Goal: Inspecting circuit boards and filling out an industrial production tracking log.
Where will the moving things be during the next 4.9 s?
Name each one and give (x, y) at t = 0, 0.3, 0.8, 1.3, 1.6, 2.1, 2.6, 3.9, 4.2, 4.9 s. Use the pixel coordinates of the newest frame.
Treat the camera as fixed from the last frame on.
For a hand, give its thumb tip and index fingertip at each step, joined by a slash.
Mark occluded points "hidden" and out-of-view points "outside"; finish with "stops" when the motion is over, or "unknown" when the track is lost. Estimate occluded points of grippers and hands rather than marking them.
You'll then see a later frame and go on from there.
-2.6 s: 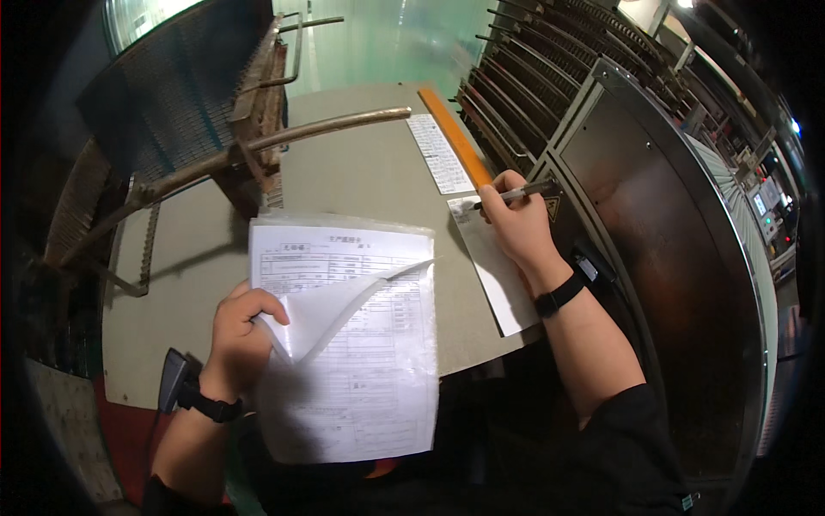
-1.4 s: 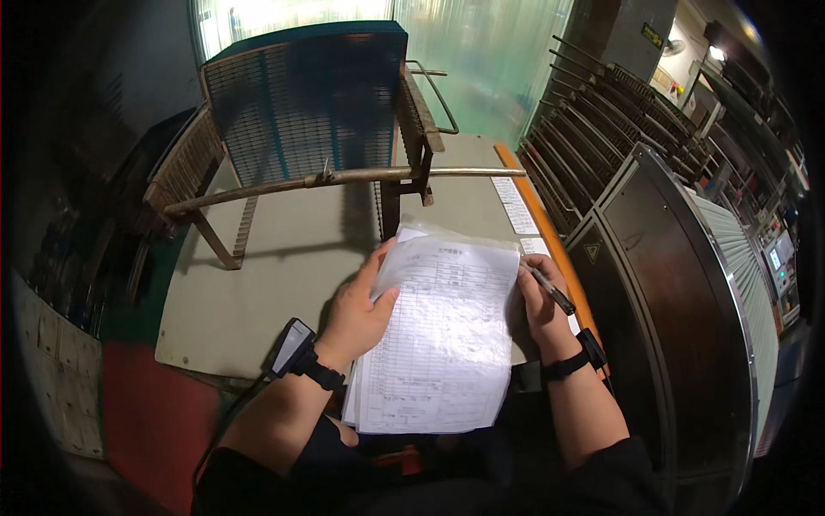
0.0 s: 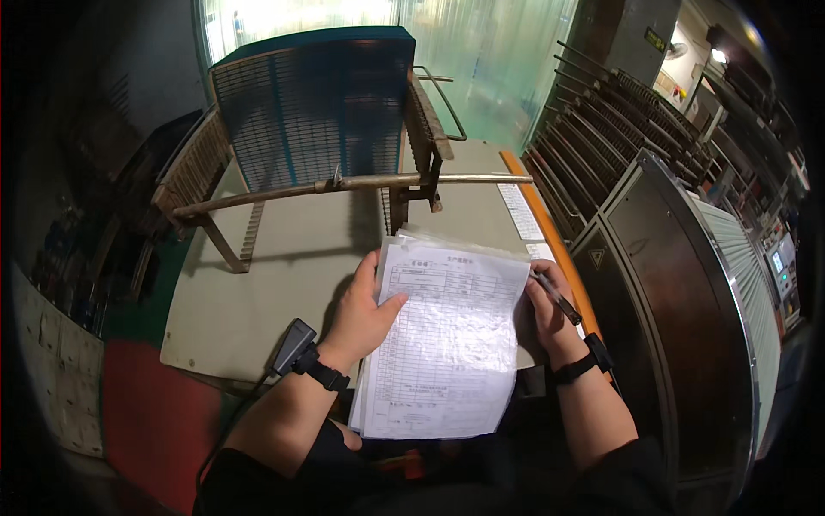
stack of forms in plastic sleeves: (441, 341) (441, 342) (444, 344) (438, 335) (435, 339) (292, 339) (323, 350) (433, 336) stops
black pen: (556, 295) (555, 295) (559, 291) (536, 300) (531, 306) (528, 312) (607, 329) (586, 259) (575, 258) (571, 260)
thin set of forms in plastic sleeve: hidden hidden hidden hidden hidden (441, 333) (484, 335) hidden hidden hidden
left hand: (402, 296)/(385, 253) (397, 295)/(381, 257) (395, 307)/(405, 298) (371, 296)/(370, 280) (362, 295)/(359, 278) (230, 306)/(213, 274) (267, 297)/(273, 280) (361, 274)/(372, 281) stops
right hand: (528, 279)/(525, 271) (529, 279)/(525, 271) (533, 274)/(525, 267) (504, 291)/(505, 286) (495, 298)/(492, 297) (505, 292)/(501, 291) (571, 306)/(563, 309) (561, 251)/(565, 258) (549, 252)/(555, 262) (547, 256)/(553, 265)

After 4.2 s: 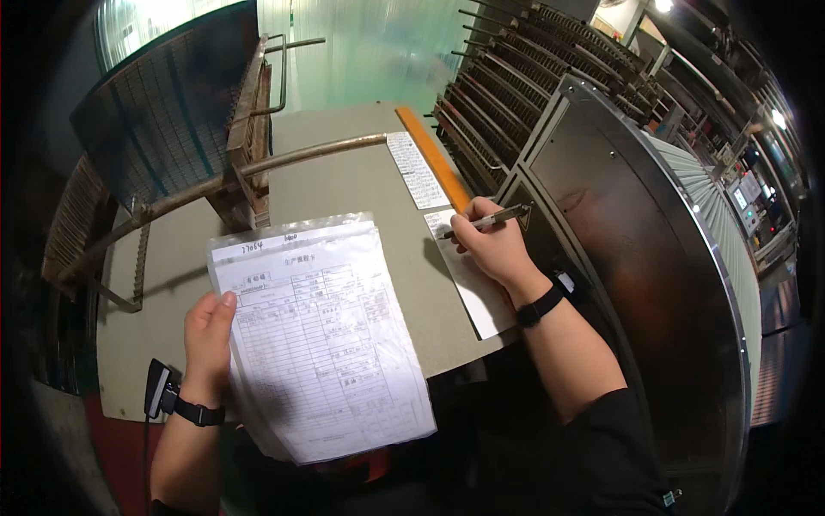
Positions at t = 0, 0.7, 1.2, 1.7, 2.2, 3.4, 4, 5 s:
left hand: (228, 295)/(244, 294) (226, 295)/(244, 291) (232, 295)/(250, 293) (232, 298)/(249, 299) (224, 295)/(242, 291) (232, 294)/(250, 289) (220, 294)/(238, 292) (243, 298)/(223, 251)
right hand: (453, 218)/(464, 229) (453, 224)/(463, 233) (458, 221)/(465, 230) (463, 220)/(470, 231) (456, 222)/(466, 231) (463, 220)/(473, 228) (458, 219)/(467, 228) (474, 209)/(481, 224)

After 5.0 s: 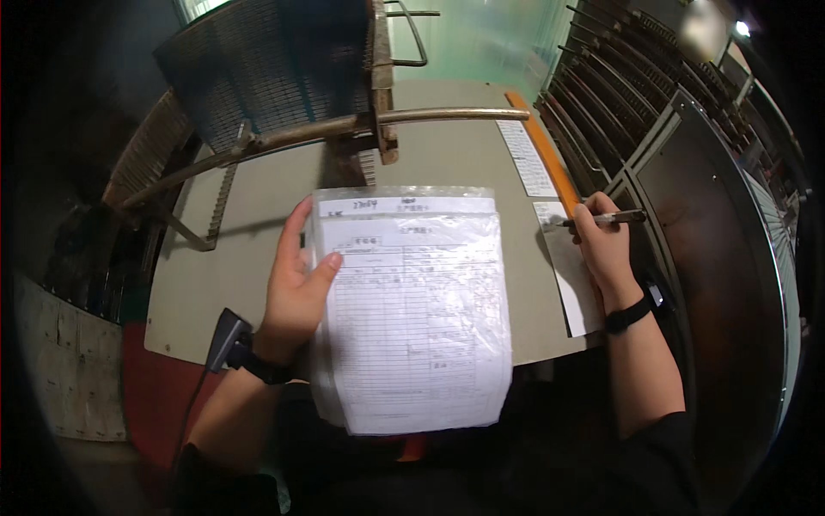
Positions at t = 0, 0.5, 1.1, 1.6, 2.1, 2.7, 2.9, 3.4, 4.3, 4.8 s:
black pen: (603, 219) (600, 217) (601, 216) (594, 217) (589, 222) (591, 221) (583, 217) (592, 220) stops
left hand: (336, 255)/(320, 204) (339, 259)/(324, 214) (335, 270)/(344, 263) (321, 279)/(324, 281) (319, 275)/(322, 279) (324, 272)/(324, 279) (320, 271)/(321, 277) (328, 276)/(333, 280) (322, 271)/(320, 280) (320, 277)/(324, 279)
right hand: (578, 206)/(582, 222) (572, 204)/(576, 219) (572, 204)/(576, 219) (564, 208)/(567, 221) (559, 216)/(565, 228) (559, 216)/(564, 227) (557, 214)/(564, 223) (564, 216)/(569, 228) stops

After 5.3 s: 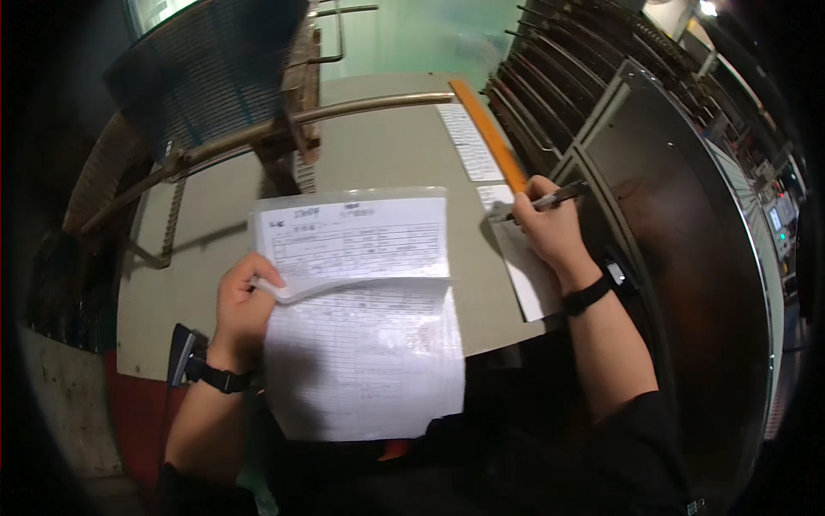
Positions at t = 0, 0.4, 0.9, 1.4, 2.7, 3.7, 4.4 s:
black pen: (545, 201) (547, 200) (547, 199) (552, 197) (758, 321) (505, 261) (523, 245)
thin set of forms in plastic sleeve: hidden hidden hidden hidden (623, 276) (375, 325) (369, 320)
left hand: (273, 284)/(275, 285) (272, 280)/(272, 284) (272, 279)/(271, 285) (275, 279)/(274, 283) (268, 245)/(263, 216) (292, 251)/(273, 211) (279, 252)/(285, 234)
right hand: (517, 199)/(524, 209) (517, 198)/(524, 206) (520, 197)/(527, 207) (523, 175)/(525, 163) (740, 265)/(730, 259) (469, 237)/(469, 242) (541, 283)/(544, 268)

